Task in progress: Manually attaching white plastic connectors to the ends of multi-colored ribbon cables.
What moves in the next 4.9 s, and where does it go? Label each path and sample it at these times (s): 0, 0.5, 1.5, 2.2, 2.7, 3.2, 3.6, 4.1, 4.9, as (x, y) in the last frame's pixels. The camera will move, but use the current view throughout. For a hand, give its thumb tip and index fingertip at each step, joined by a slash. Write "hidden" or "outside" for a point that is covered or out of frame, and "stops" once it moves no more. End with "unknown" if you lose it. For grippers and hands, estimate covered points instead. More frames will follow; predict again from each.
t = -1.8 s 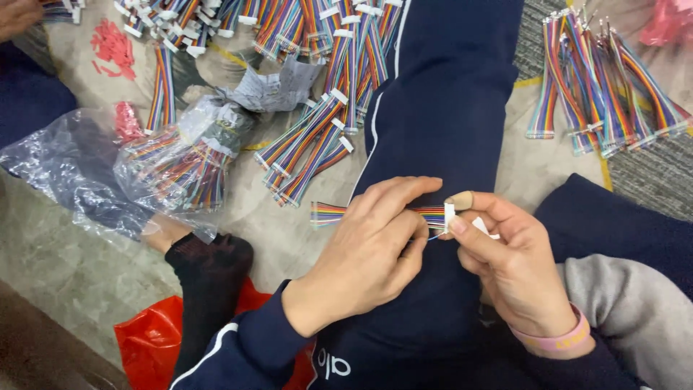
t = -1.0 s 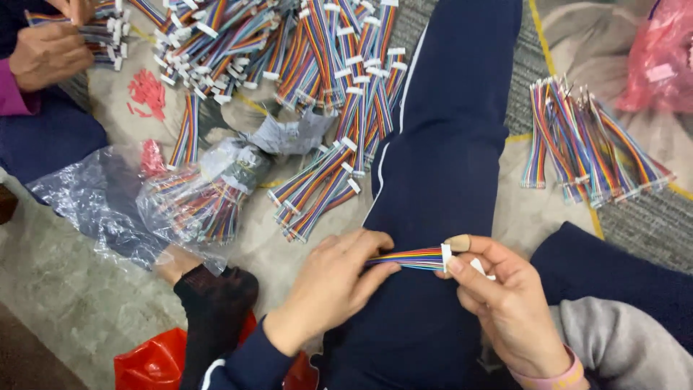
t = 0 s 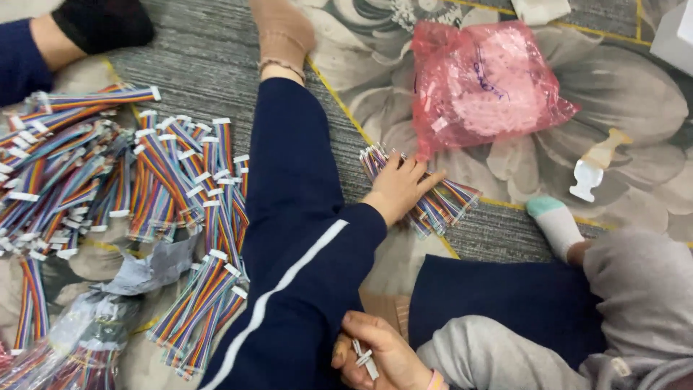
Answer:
bundle of rainbow ribbon cables: (427, 199) (418, 238) outside stops
rainbow ribbon cable: hidden hidden hidden hidden outside (251, 331) (244, 344) (243, 320) (236, 323)
handful of white plastic connectors: (365, 360) (369, 358) outside outside outside outside outside outside (316, 386)
left hand: (420, 188)/(442, 168) (401, 202)/(413, 198) outside/(144, 370) outside outside outside/(160, 370) (241, 380)/(270, 363) (251, 372)/(251, 365) (256, 384)/(286, 362)
right hand: (350, 318)/(351, 337) (363, 304)/(337, 330) (311, 343)/(277, 345) (304, 345)/(273, 357) outside outside outside (296, 369)/outside (286, 385)/outside

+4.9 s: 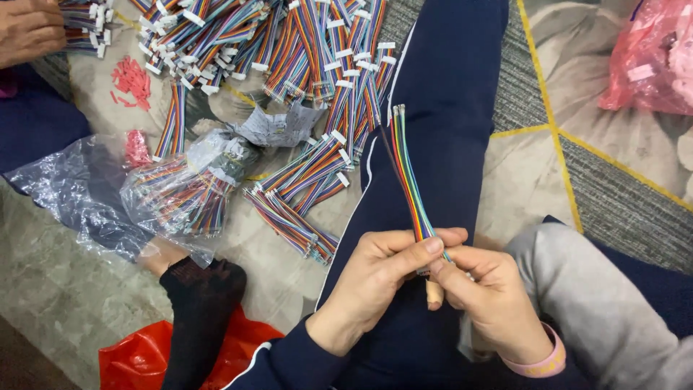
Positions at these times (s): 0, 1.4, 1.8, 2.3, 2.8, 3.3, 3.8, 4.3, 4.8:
rainbow ribbon cable: (412, 190) (378, 323) (386, 305) (391, 306) (390, 301) (393, 300) (391, 299) (389, 298) (388, 304)
handful of white plastic connectors: (470, 277) (483, 263) (482, 260) (476, 261) (475, 256) hidden hidden hidden hidden
left hand: (435, 247)/(460, 242) (418, 259)/(414, 267) (424, 260)/(427, 264) (424, 269)/(430, 275) (423, 260)/(430, 268) (425, 269)/(433, 269) (424, 265)/(429, 265) (423, 265)/(430, 267) (423, 268)/(426, 274)
right hand: (437, 264)/(429, 293) (428, 257)/(425, 251) (435, 258)/(427, 247) (437, 261)/(428, 258) (437, 256)/(430, 251) (439, 252)/(418, 249) (430, 250)/(423, 249) (425, 253)/(413, 243) (425, 257)/(418, 252)

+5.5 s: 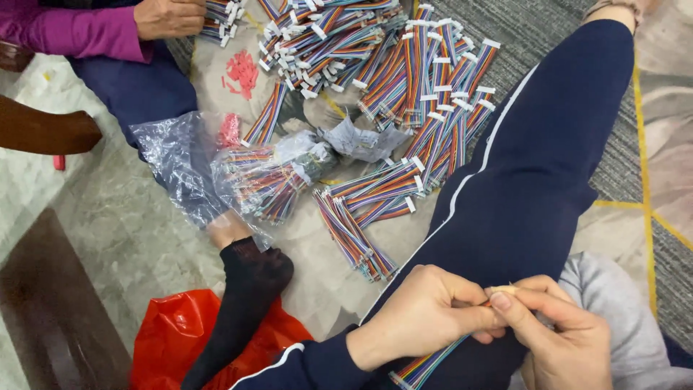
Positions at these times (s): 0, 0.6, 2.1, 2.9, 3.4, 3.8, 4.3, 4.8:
rainbow ribbon cable: (444, 351) (444, 347) (426, 344) (451, 326) (454, 327) (452, 326) (458, 329) (473, 305)
left hand: (496, 318)/(497, 326) (495, 316)/(499, 324) (510, 302)/(516, 316) (505, 297)/(513, 309) (507, 306)/(515, 314) (508, 305)/(514, 317) (513, 310)/(518, 321) (507, 309)/(518, 318)
right hand: (502, 306)/(497, 299) (506, 301)/(491, 289) (535, 288)/(519, 281) (524, 285)/(496, 279) (521, 288)/(499, 283) (514, 295)/(500, 290) (519, 295)/(504, 294) (522, 293)/(508, 279)

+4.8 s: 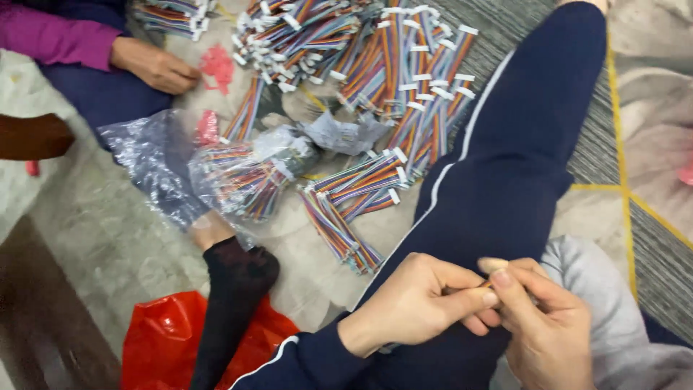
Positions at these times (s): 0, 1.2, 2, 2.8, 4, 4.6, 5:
rainbow ribbon cable: (455, 297) (447, 300) (471, 283) (459, 308) (424, 293) (416, 296) (437, 309)
handful of white plastic connectors: hidden (527, 332) hidden hidden (525, 300) (519, 298) (517, 302)
white plastic connector: hidden hidden hidden hidden (502, 276) (479, 298) (475, 288)
left hand: (486, 299)/(497, 307) (458, 211)/(476, 211) (492, 285)/(494, 306) (493, 290)/(496, 304) (466, 270)/(475, 275) (462, 290)/(473, 297) (482, 324)/(485, 332)
right hand: (501, 282)/(488, 269) (526, 275)/(502, 267) (523, 265)/(507, 263) (518, 273)/(501, 269) (519, 278)/(504, 235) (493, 296)/(479, 280) (489, 295)/(476, 271)

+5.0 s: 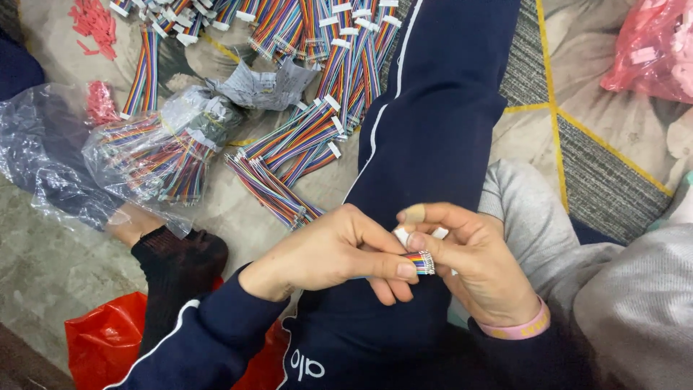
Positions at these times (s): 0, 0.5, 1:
rainbow ribbon cable: (363, 265) (343, 270) (340, 264)
handful of white plastic connectors: (443, 241) (448, 257) (447, 259)
left hand: (407, 271)/(413, 277) (385, 261)/(393, 269) (380, 253)/(388, 264)
right hand: (416, 240)/(402, 218) (419, 240)/(400, 233) (419, 239)/(399, 227)

